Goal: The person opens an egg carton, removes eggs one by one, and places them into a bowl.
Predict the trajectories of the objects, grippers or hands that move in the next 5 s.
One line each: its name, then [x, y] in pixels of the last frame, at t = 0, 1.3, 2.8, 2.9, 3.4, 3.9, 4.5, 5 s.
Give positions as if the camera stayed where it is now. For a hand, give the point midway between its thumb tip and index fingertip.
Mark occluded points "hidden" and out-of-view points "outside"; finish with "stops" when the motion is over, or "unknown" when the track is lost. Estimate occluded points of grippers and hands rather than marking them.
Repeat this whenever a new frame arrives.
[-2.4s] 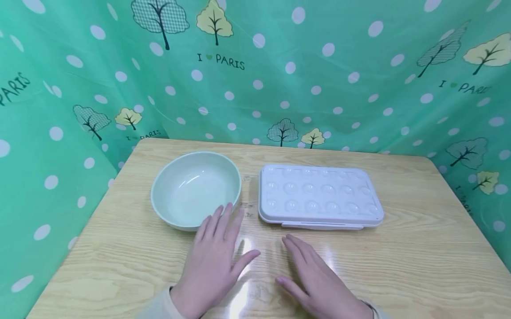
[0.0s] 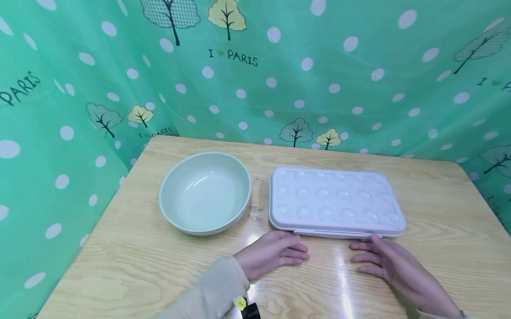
white plastic egg carton with hinged lid: [335, 201] [333, 199] [333, 196] [334, 195] [337, 190] [337, 186] [342, 165] [329, 141]
left hand: [300, 243] [296, 221] [302, 231] [299, 232] [237, 210] [171, 175] [209, 178] [217, 183]
right hand: [364, 240] [369, 233] [373, 238] [375, 236] [385, 226] [390, 216] [403, 170] [388, 119]

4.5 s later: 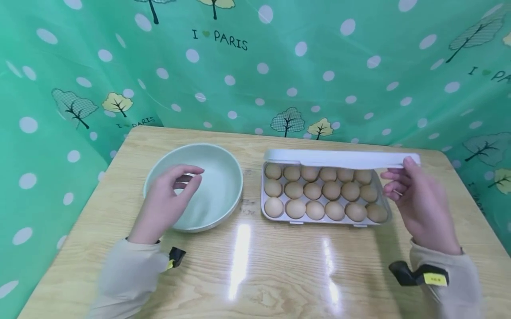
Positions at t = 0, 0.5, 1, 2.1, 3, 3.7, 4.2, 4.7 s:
white plastic egg carton with hinged lid: [339, 159] [323, 133] [315, 125] [312, 135] stops
left hand: [197, 175] [206, 179] [209, 183] [217, 189] [223, 204] [222, 205] [232, 202] [238, 204]
right hand: [399, 164] [385, 110] [366, 92] [329, 159] [322, 226] [302, 213] [272, 210] [271, 216]

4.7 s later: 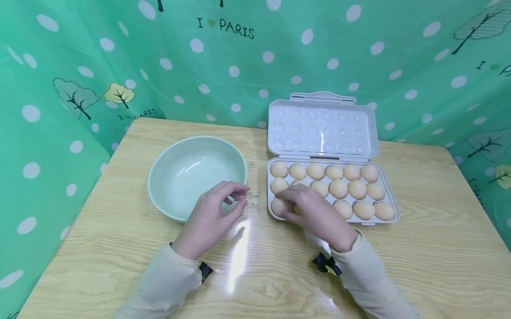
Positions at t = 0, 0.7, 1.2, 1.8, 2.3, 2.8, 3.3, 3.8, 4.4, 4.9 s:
brown egg: [279, 206] [279, 194] [268, 196] [248, 188] [215, 177] [204, 186] [208, 192] [208, 192] hidden hidden
left hand: [245, 197] [246, 194] [263, 202] [251, 192] [216, 178] [204, 186] [209, 192] [210, 187] [229, 178] [259, 183]
right hand: [277, 209] [278, 196] [269, 197] [274, 194] [278, 186] [274, 182] [271, 185] [272, 187] [270, 183] [267, 183]

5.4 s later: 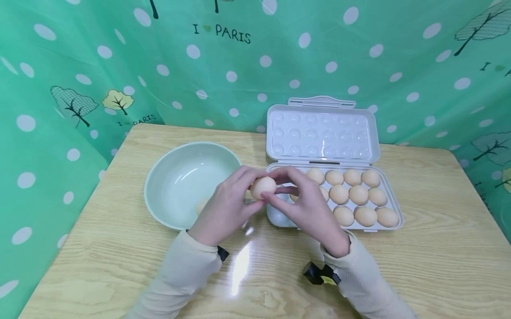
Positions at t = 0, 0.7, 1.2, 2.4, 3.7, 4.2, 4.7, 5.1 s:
brown egg: [263, 188] [230, 173] [203, 176] [205, 189] [195, 186] stops
brown egg: [298, 193] [298, 193] [298, 193] [300, 193] [285, 182] [272, 189] [269, 190] [252, 179]
left hand: [266, 190] [230, 175] [202, 176] [202, 188] [246, 180] [267, 192] [269, 193] [250, 182]
right hand: [262, 188] [273, 185] [285, 185] [292, 195] [282, 181] [269, 189] [267, 189] [273, 185]

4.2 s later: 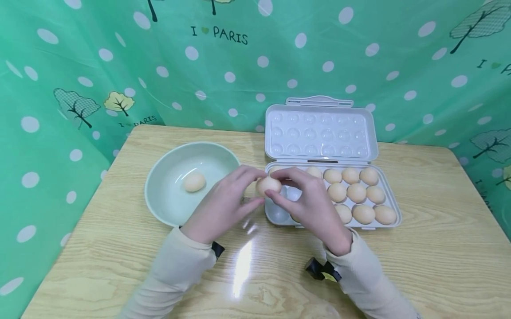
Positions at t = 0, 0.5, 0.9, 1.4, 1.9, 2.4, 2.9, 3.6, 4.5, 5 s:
brown egg: [268, 186] [265, 188] [249, 177] [231, 172] [229, 180] [228, 186] [227, 189] [226, 190] [224, 187] [225, 185]
left hand: [264, 190] [266, 191] [247, 180] [229, 175] [226, 180] [226, 185] [226, 188] [224, 190] [224, 185] [232, 177]
right hand: [265, 186] [264, 187] [270, 183] [278, 180] [289, 181] [295, 177] [292, 175] [290, 178] [291, 174] [287, 172]

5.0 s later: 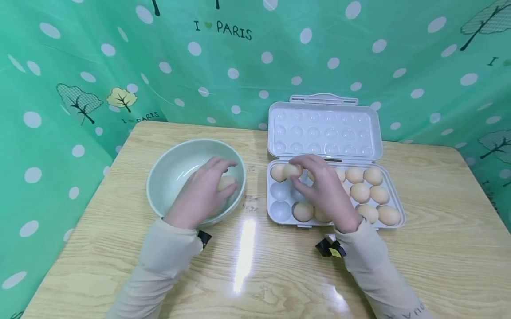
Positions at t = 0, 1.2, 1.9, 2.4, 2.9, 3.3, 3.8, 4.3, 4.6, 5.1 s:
brown egg: [293, 170] [270, 184] [255, 176] [243, 172] [232, 179] [226, 182] [220, 178] [214, 178] [213, 182] [213, 185]
left hand: [234, 175] [269, 186] [253, 180] [240, 176] [230, 181] [225, 183] [215, 178] [210, 179] [209, 184] [210, 189]
right hand: [290, 171] [268, 185] [265, 174] [271, 172] [272, 169] [272, 171] [270, 176] [272, 175] stops

